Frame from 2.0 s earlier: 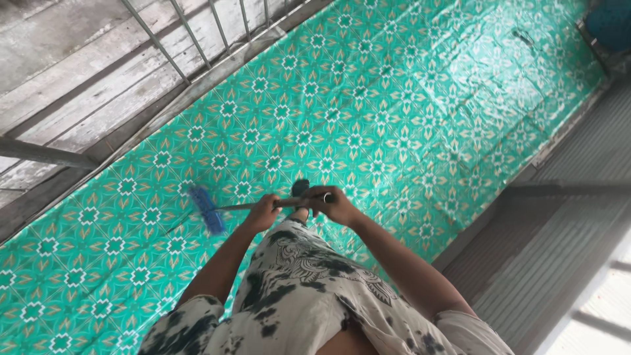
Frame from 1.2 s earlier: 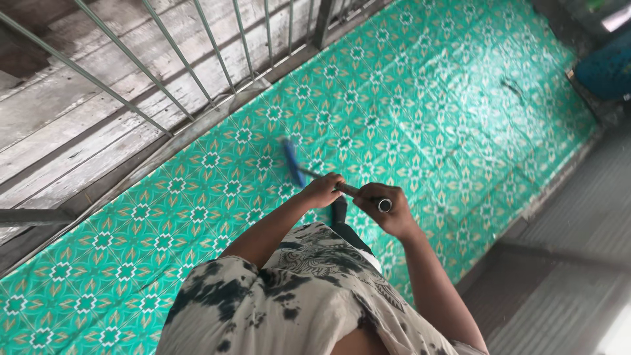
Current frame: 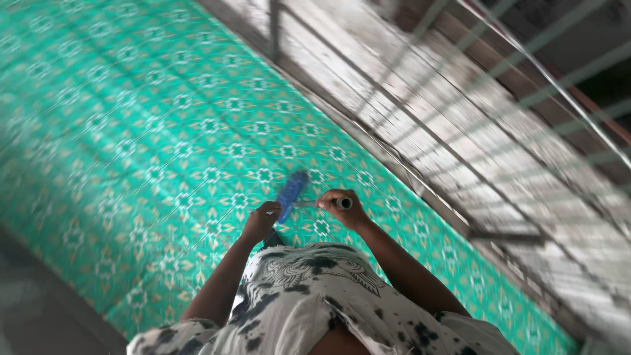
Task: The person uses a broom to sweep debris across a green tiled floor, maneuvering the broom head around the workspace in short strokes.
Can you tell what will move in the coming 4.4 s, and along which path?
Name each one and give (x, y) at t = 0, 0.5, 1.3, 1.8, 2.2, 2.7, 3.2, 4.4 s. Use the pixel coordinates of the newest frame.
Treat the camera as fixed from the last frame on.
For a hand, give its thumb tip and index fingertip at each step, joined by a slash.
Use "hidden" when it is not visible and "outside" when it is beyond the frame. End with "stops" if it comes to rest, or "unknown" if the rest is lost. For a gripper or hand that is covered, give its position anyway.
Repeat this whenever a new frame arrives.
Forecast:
broom with blue head and striped handle: (304, 204) (253, 176) (156, 90) (102, 66) outside outside outside outside
left hand: (277, 214)/(278, 205) (199, 243)/(197, 238) (164, 159)/(163, 155) (103, 143)/(102, 142) (33, 106)/(31, 104) outside outside outside
right hand: (321, 204)/(321, 206) (242, 129)/(254, 136) (166, 63)/(175, 70) (95, 43)/(107, 48) outside outside outside outside

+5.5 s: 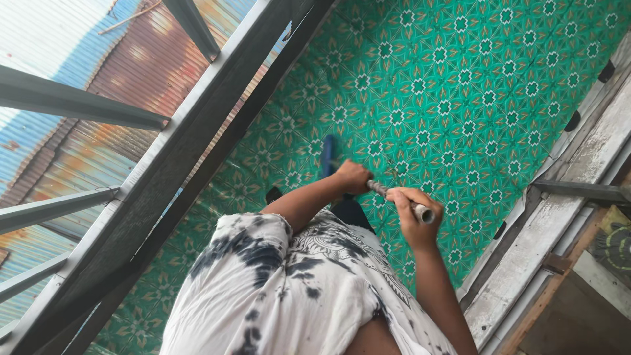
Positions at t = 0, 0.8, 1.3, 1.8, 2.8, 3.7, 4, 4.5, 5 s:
broom with blue head and striped handle: (365, 181) (326, 204) (385, 263) (426, 301) (364, 337) outside outside outside outside
left hand: (371, 190)/(365, 184) (321, 188)/(313, 188) (368, 234)/(361, 238) (401, 270)/(391, 275) (340, 303)/(336, 313) outside outside outside outside
right hand: (398, 193)/(394, 192) (361, 151)/(356, 151) (397, 248)/(390, 254) (439, 295)/(426, 299) (310, 336)/(304, 342) outside outside outside outside

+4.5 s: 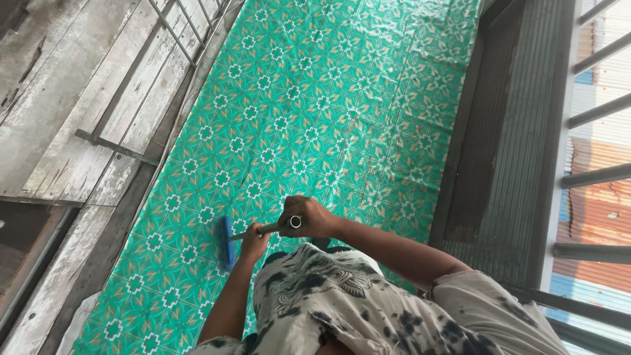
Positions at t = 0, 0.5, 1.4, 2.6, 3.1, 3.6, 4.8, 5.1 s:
broom with blue head and striped handle: (256, 232) (295, 141) (381, 23) outside outside outside outside outside
left hand: (272, 227)/(265, 222) (310, 150)/(304, 144) (378, 56)/(378, 53) outside outside outside outside outside
right hand: (284, 234)/(281, 226) (321, 146)/(328, 144) outside outside outside outside outside outside

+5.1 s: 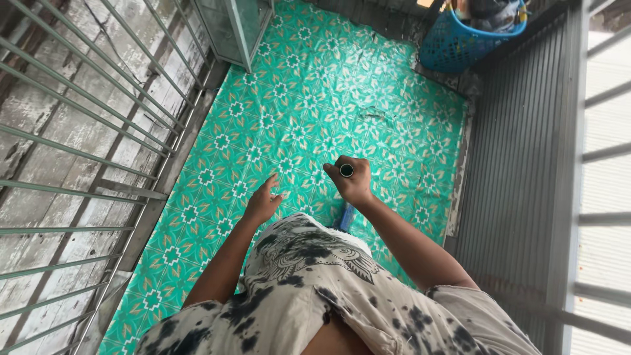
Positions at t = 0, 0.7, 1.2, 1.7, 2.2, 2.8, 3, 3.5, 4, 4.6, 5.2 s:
broom with blue head and striped handle: (347, 197) (302, 197) (353, 235) (314, 335) outside outside outside outside outside outside outside
left hand: (282, 196)/(275, 172) (275, 235)/(259, 221) (322, 294)/(309, 282) outside/(308, 354) outside outside outside outside outside outside outside
right hand: (325, 166)/(339, 176) (335, 164)/(339, 174) (391, 208)/(394, 212) outside/(332, 354) outside outside outside outside outside outside outside

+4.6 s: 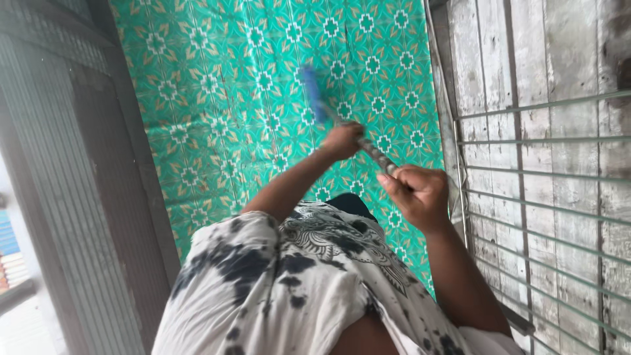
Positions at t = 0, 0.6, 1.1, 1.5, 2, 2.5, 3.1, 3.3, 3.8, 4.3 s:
broom with blue head and striped handle: (357, 141) (277, 83) outside outside outside outside outside outside outside outside
left hand: (363, 145)/(361, 137) (293, 98)/(285, 92) outside outside outside outside outside outside outside outside
right hand: (383, 176)/(402, 195) (343, 64)/(343, 73) outside outside outside outside outside outside outside outside

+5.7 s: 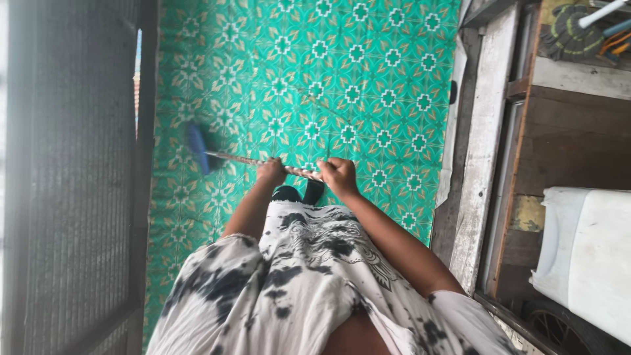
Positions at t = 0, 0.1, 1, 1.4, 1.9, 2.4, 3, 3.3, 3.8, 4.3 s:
broom with blue head and striped handle: (264, 165) (270, 153) (289, 43) outside outside outside outside outside outside outside
left hand: (290, 168)/(279, 162) (294, 158)/(287, 152) (319, 64)/(310, 64) outside outside outside outside outside outside outside
right hand: (322, 163)/(330, 177) (333, 147)/(336, 159) (362, 21)/(360, 31) outside outside outside outside outside outside outside

